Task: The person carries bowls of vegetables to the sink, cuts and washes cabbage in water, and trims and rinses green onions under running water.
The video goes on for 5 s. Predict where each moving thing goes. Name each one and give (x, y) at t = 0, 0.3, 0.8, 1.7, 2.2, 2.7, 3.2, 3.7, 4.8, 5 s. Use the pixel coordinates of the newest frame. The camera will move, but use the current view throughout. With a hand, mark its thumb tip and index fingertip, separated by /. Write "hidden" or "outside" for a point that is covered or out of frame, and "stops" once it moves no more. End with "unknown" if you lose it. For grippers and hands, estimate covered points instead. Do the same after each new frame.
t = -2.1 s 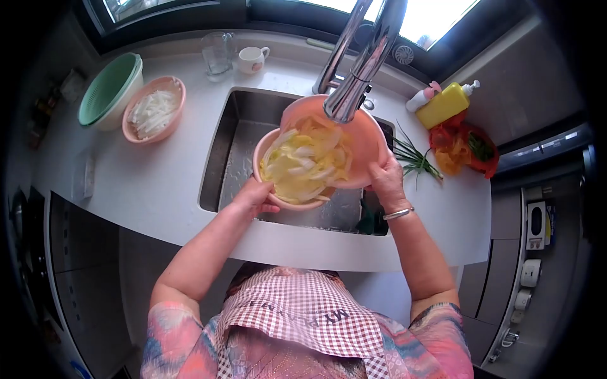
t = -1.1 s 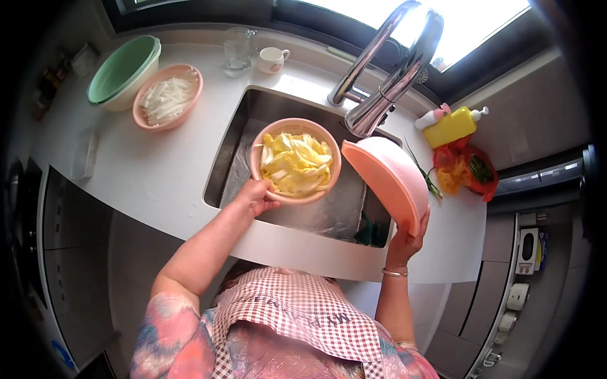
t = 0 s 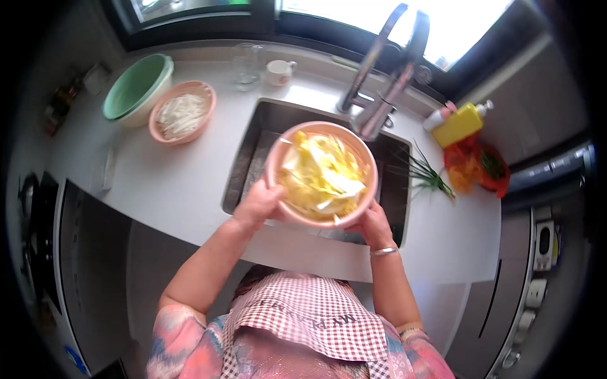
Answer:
pink plastic basin: (324, 178) (324, 186) (320, 183) (361, 195) (349, 200) (350, 202) (345, 199) (342, 195) stops
pink colander with cabbage: (322, 174) (331, 184) (329, 184) (370, 194) (356, 201) (357, 204) (353, 202) (348, 198) (341, 196) (343, 197)
pink bowl of white vegetable strips: (182, 114) (182, 114) (182, 114) (182, 114) (182, 114) (182, 114) (182, 114) (182, 113) (127, 123) (118, 130)
green colander nested in cream basin: (138, 88) (138, 88) (138, 88) (138, 88) (138, 88) (138, 88) (136, 80) (126, 69) stops
left hand: (284, 189)/(286, 177) (293, 187)/(279, 180) (269, 190)/(251, 166) (279, 190)/(276, 167) (190, 158)/(182, 139) (168, 139)/(151, 139) (111, 103)/(117, 108) (163, 128)/(174, 138) (113, 151)/(130, 151) (113, 149)/(126, 149)
right hand: (356, 200)/(351, 195) (359, 209)/(349, 205) (355, 211)/(345, 202) (391, 227)/(381, 218) (382, 229)/(372, 219) (385, 231)/(374, 220) (376, 229)/(370, 216) (371, 226)/(369, 213) stops

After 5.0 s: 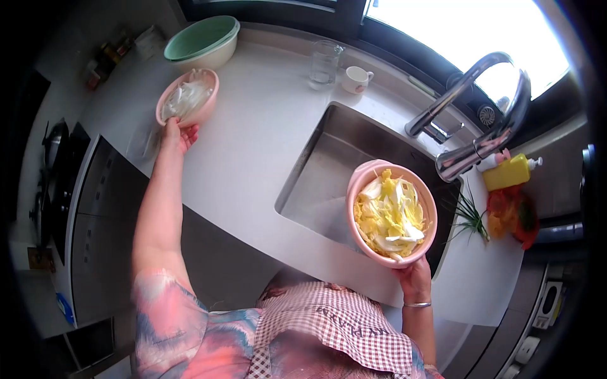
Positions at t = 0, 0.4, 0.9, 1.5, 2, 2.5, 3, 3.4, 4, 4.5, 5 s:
pink plastic basin: (389, 212) (392, 213) (392, 214) (307, 122) (271, 81) stops
pink colander with cabbage: (393, 215) (397, 215) (395, 217) (312, 121) (268, 72) stops
pink bowl of white vegetable strips: (187, 99) (189, 96) (189, 96) (189, 96) (189, 96) (193, 94) (201, 93) stops
left hand: (178, 116)/(191, 119) (207, 137)/(193, 127) (260, 95)/(249, 79) (297, 200)/(304, 191) (270, 197)/(272, 191) (178, 113)/(177, 115) (148, 150)/(127, 135) (173, 136)/(146, 128) (298, 244)/(305, 207) (361, 214)/(363, 199) (353, 222)/(352, 217)
right hand: (412, 248)/(411, 236) (415, 247)/(408, 236) (416, 248)/(408, 238) (336, 145)/(332, 141) (264, 103)/(274, 93) (331, 201)/(331, 189) (379, 265)/(387, 249) (378, 263)/(382, 251) (417, 303)/(443, 295) (429, 240)/(426, 238) (482, 216)/(478, 234)

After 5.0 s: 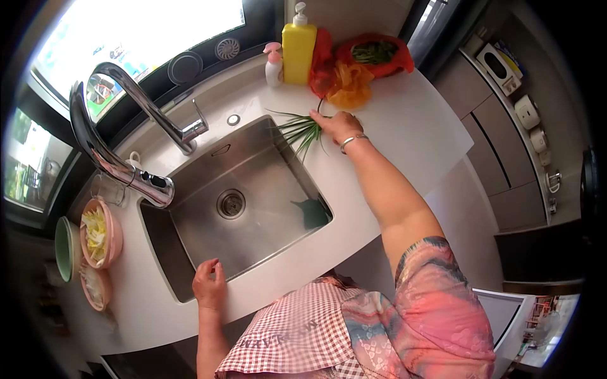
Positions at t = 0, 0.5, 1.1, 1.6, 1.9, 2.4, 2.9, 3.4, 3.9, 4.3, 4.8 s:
bunch of green onions: (305, 127) (316, 126) (321, 147) (249, 186) (261, 196) (272, 189) (272, 204) (242, 215) (229, 241) (235, 232) (241, 224)
small knife with pale green handle: (154, 115) (154, 115) (154, 115) (154, 115) (161, 110) (173, 103) (165, 102) (191, 229) (189, 231) (179, 235) (194, 243)
left hand: (219, 265)/(216, 262) (220, 265)/(217, 262) (218, 266)/(216, 264) (200, 262)/(201, 256) (153, 200)/(152, 194) (165, 118)/(168, 107) (160, 113)/(160, 106) (193, 209)/(201, 211) (204, 233)/(207, 232) (190, 237)/(197, 230) (183, 235)/(202, 224)
right hand: (313, 115)/(335, 128) (334, 127)/(336, 137) (327, 122)/(326, 129) (253, 167)/(242, 163) (254, 180)/(246, 184) (265, 190)/(266, 181) (265, 192)/(261, 186) (228, 201)/(222, 197) (212, 232)/(214, 228) (215, 212)/(216, 213) (220, 211)/(221, 212)

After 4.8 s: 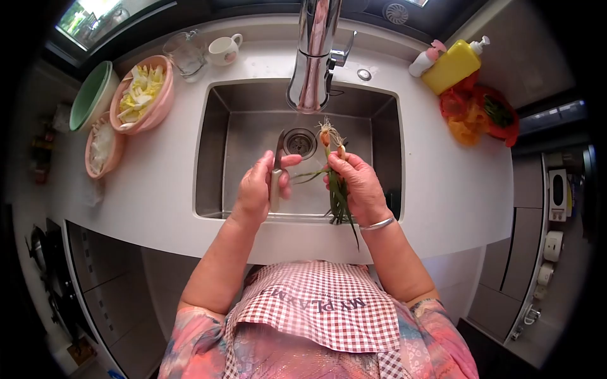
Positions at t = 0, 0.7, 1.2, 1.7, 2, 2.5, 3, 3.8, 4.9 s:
small knife with pale green handle: (277, 169) (302, 168) (286, 162) (287, 165) (287, 165) (279, 167) (277, 152) (289, 159) (302, 147)
left hand: (268, 153)/(294, 154) (310, 174)/(307, 143) (291, 161)/(297, 143) (294, 169)/(299, 153) (294, 169)/(300, 155) (288, 163)/(307, 160) (291, 143)/(293, 142) (314, 156)/(316, 150) (310, 161)/(306, 130)
right hand: (334, 156)/(330, 156) (327, 161)/(329, 162) (323, 167)/(325, 167) (321, 173)/(326, 175) (320, 173)/(325, 176) (327, 176)/(331, 177) (342, 165)/(338, 161) (330, 161)/(321, 159) (335, 155)/(326, 149)

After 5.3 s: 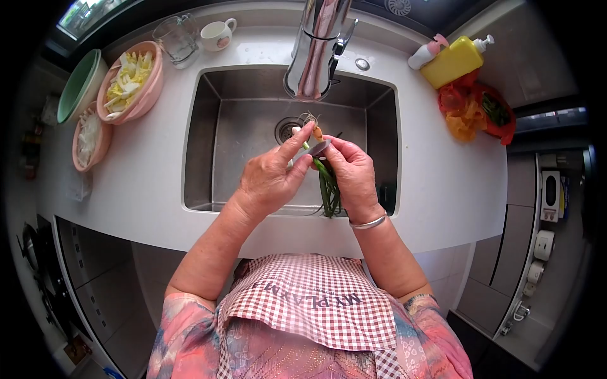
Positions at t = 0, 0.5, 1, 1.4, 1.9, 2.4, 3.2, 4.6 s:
bunch of green onions: (326, 175) (324, 175) (325, 173) (322, 174) (321, 173) (321, 181) (339, 174) (399, 195)
small knife with pale green handle: (314, 152) (312, 141) (292, 130) (305, 140) (305, 139) (284, 141) (275, 137) (321, 156)
left hand: (307, 161)/(309, 126) (300, 155)/(310, 134) (289, 139)/(294, 121) (301, 147)/(307, 130) (300, 147)/(308, 132) (281, 133)/(296, 127) (292, 143)/(292, 151) (315, 163)/(310, 159)
right hand: (329, 145)/(321, 138) (325, 146)/(317, 141) (327, 145)/(319, 140) (320, 148)/(314, 141) (319, 149)/(312, 143) (323, 155)/(313, 148) (335, 147)/(328, 144) (431, 177)/(422, 164)

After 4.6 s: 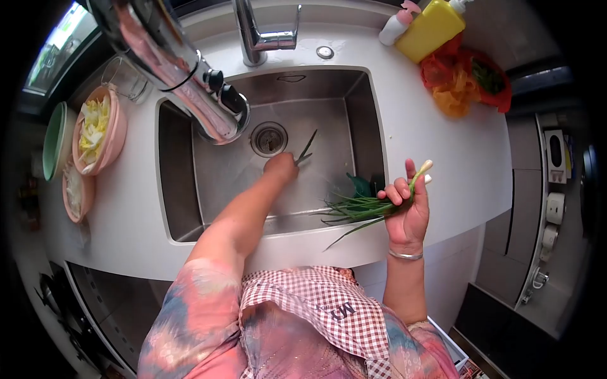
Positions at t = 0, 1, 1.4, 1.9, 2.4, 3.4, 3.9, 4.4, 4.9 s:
bunch of green onions: (384, 202) (317, 198) (369, 200) (380, 186) (367, 181) (309, 204) (313, 263) (359, 269) (299, 220)
small knife with pale green handle: (302, 159) (202, 199) (211, 181) (221, 161) (231, 143) (127, 242) (173, 300) (152, 261) (141, 213)
left hand: (296, 169)/(292, 164) (221, 200)/(225, 198) (208, 140)/(211, 136) (242, 127)/(242, 116) (239, 149)/(247, 150) (133, 244)/(135, 232) (191, 255)/(219, 240) (181, 235)/(176, 207) (149, 212)/(147, 207)
right hand: (420, 176)/(408, 162) (351, 160)/(332, 154) (394, 181)/(376, 169) (429, 172)/(426, 166) (420, 176)/(415, 173) (408, 158)/(395, 165) (458, 235)/(440, 256) (500, 286)/(484, 289) (310, 195)/(295, 181)

